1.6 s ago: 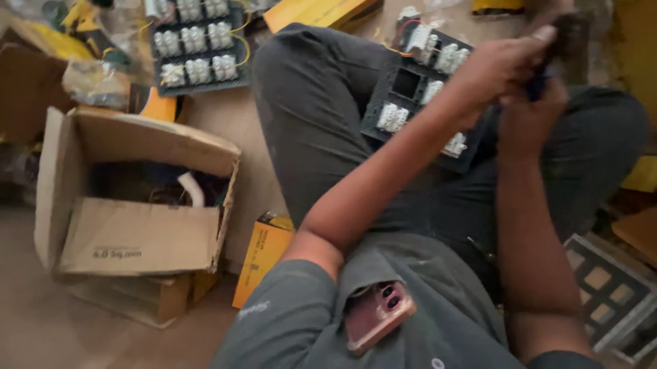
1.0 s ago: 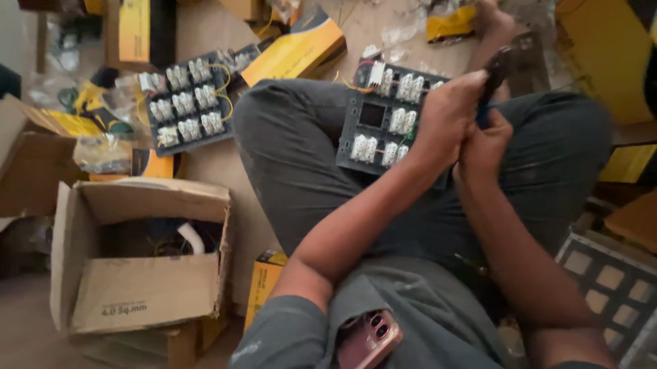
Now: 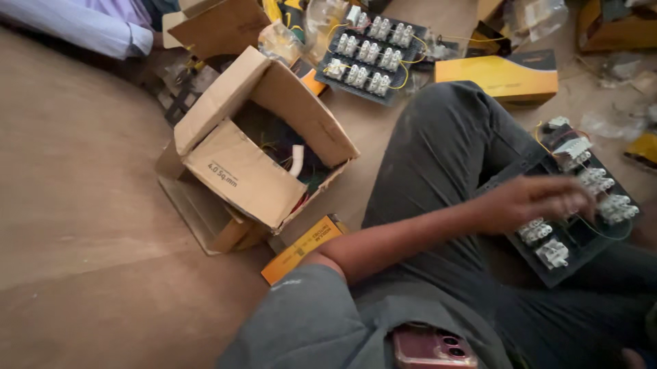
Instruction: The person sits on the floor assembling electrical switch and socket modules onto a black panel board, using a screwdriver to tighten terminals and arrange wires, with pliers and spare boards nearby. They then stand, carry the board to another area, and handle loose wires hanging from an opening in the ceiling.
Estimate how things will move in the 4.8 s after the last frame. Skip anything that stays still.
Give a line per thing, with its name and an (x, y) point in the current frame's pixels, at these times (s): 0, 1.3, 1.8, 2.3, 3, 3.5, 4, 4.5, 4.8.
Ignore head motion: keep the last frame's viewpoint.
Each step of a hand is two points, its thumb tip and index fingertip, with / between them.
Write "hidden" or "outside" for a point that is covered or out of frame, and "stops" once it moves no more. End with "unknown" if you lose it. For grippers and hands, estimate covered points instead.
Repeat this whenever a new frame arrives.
short green wire: hidden hidden hidden hidden (576, 302) (532, 267) (507, 280) (526, 309) (529, 268)
left hand: (570, 205)/(587, 208) (548, 304)/(554, 294) (555, 297)/(564, 292) (553, 296)/(566, 294) (567, 303)/(581, 293) (536, 311)/(549, 303) (502, 317)/(514, 313) (522, 305)/(522, 298) (516, 272)/(515, 266)

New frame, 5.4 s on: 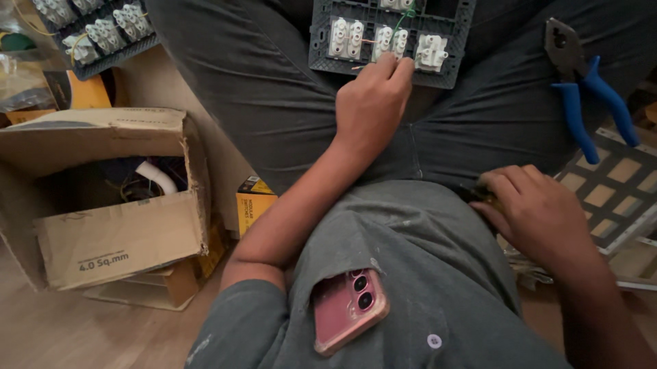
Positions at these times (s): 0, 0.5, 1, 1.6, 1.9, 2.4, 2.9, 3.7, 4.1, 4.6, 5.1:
yellow tester screwdriver: (483, 194) (472, 181) (475, 120) (450, 51) (442, 50) (435, 45) (443, 45) (443, 50) (454, 51) (447, 49) (452, 34)
black panel board with white switches and green wiring: (395, 12) (395, 12) (396, 15) outside outside outside outside outside outside outside outside
left hand: (404, 79)/(401, 74) (403, 69)/(408, 50) (411, 48)/(410, 42) (415, 44)/(416, 35) (413, 44)/(415, 36) (418, 42)/(419, 32) (414, 44)/(416, 32) (413, 50)/(415, 34) (417, 67)/(422, 43) (429, 61)/(428, 59) (435, 41)/(438, 38)
right hand: (476, 210)/(486, 183) (482, 172)/(481, 158) (485, 130)/(494, 109) (489, 55)/(493, 43) (481, 53)/(482, 38) (456, 49)/(473, 23) (456, 47)/(482, 35) (457, 50)/(480, 41) (460, 56)/(494, 48) (465, 57)/(482, 33) (477, 30)/(513, 22)

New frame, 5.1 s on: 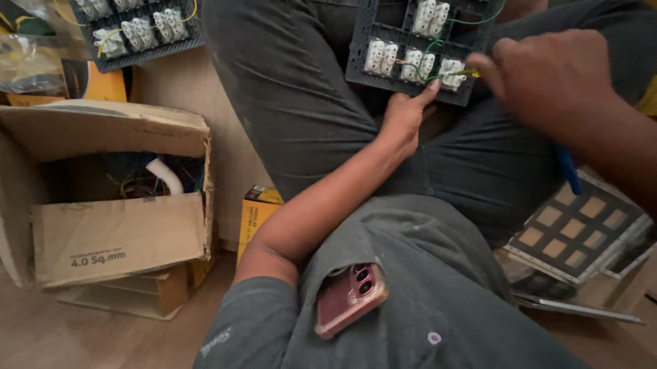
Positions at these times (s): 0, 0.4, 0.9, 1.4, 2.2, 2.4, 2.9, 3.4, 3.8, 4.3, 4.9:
yellow tester screwdriver: (472, 72) (467, 70) (458, 75) (468, 71) (466, 54) (461, 52) (453, 45) (452, 46) (449, 52) (448, 53) (444, 55)
right hand: (483, 74)/(512, 71) (477, 77)/(488, 63) (479, 79)/(484, 67) (472, 73)/(496, 60) (465, 61)/(481, 44) (456, 60)/(472, 48) (450, 59)/(469, 9) (450, 56)/(461, 16) (461, 57)/(468, 29) (459, 54)/(465, 31) (458, 55)/(463, 34)

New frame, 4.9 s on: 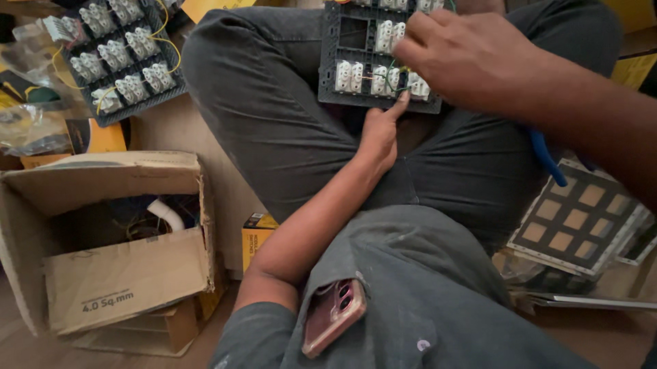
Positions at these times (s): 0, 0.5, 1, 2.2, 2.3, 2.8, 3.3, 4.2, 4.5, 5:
yellow tester screwdriver: (404, 69) hidden hidden (421, 67) (414, 70) (399, 73) (397, 76) (395, 77) (396, 76) (401, 76)
left hand: (405, 94)/(406, 86) (404, 96)/(405, 95) (403, 95)/(405, 96) (396, 97)/(401, 99) (394, 98)/(398, 99) (390, 100)/(392, 96) (389, 100)/(392, 98) (385, 102)/(388, 99) (386, 102)/(389, 102) (388, 104)/(395, 104)
right hand: (417, 68)/(419, 48) (416, 71)/(416, 53) (409, 71)/(413, 49) (414, 75)/(422, 65) (413, 81)/(420, 70) (408, 81)/(407, 68) (405, 84)/(406, 73) (402, 86)/(404, 75) (404, 85)/(406, 76) (404, 84)/(410, 73)

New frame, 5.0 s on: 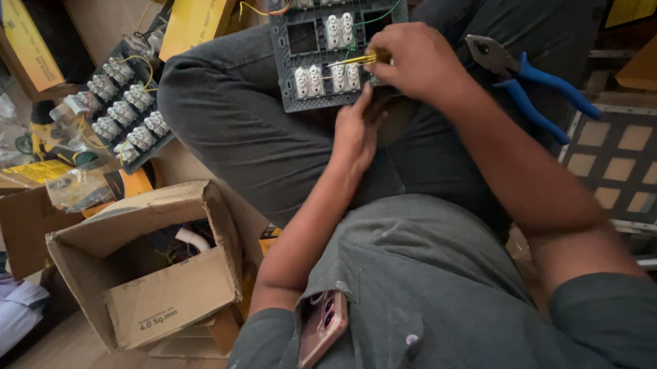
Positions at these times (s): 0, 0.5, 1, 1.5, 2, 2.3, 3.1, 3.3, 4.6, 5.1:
yellow tester screwdriver: (368, 58) (411, 95) (452, 85) (403, 127) (406, 129) (430, 83) (434, 104) (408, 139) (382, 55) (363, 63)
left hand: (366, 89)/(376, 86) (389, 122)/(384, 88) (376, 106)/(354, 67) (380, 106)/(372, 84) (381, 115)/(385, 101) (381, 114)/(381, 103) (381, 115)/(381, 105) (379, 117)/(380, 105) (350, 84)/(343, 46) (348, 83)/(331, 29)
right hand: (373, 65)/(376, 52) (399, 100)/(405, 91) (432, 79)/(431, 76) (392, 114)/(382, 82) (401, 105)/(402, 101) (405, 102)/(403, 109) (405, 114)/(406, 104) (401, 114)/(403, 103) (374, 63)/(381, 57) (372, 70)/(375, 60)

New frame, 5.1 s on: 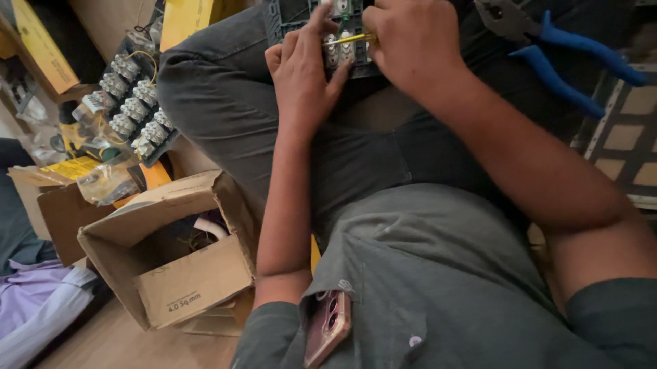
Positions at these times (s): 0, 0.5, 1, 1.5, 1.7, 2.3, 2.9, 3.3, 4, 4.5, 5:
yellow tester screwdriver: (364, 37) (367, 35) (368, 31) (385, 7) (380, 7) (384, 1) (387, 5) outside (358, 14) (358, 8) outside
black panel board with white switches and green wiring: (337, 8) (336, 10) (334, 7) (334, 10) (333, 13) (340, 12) (342, 4) outside outside outside outside
left hand: (349, 62)/(323, 3) (346, 61)/(317, 11) (367, 91)/(353, 45) (369, 90)/(360, 35) (359, 85)/(357, 35) (382, 89)/(364, 30) (385, 83)/(374, 27) (388, 64)/(368, 11) (369, 52)/(369, 7) (385, 64)/(367, 11) (362, 56)/(365, 12)
right hand: (375, 44)/(377, 33) (374, 38)/(377, 30) (376, 38)/(378, 26) (378, 28)/(387, 17) (377, 28)/(387, 18) (381, 23)/(388, 16) (390, 20)/(392, 3) outside (379, 6)/outside (363, 11)/outside (356, 12)/outside

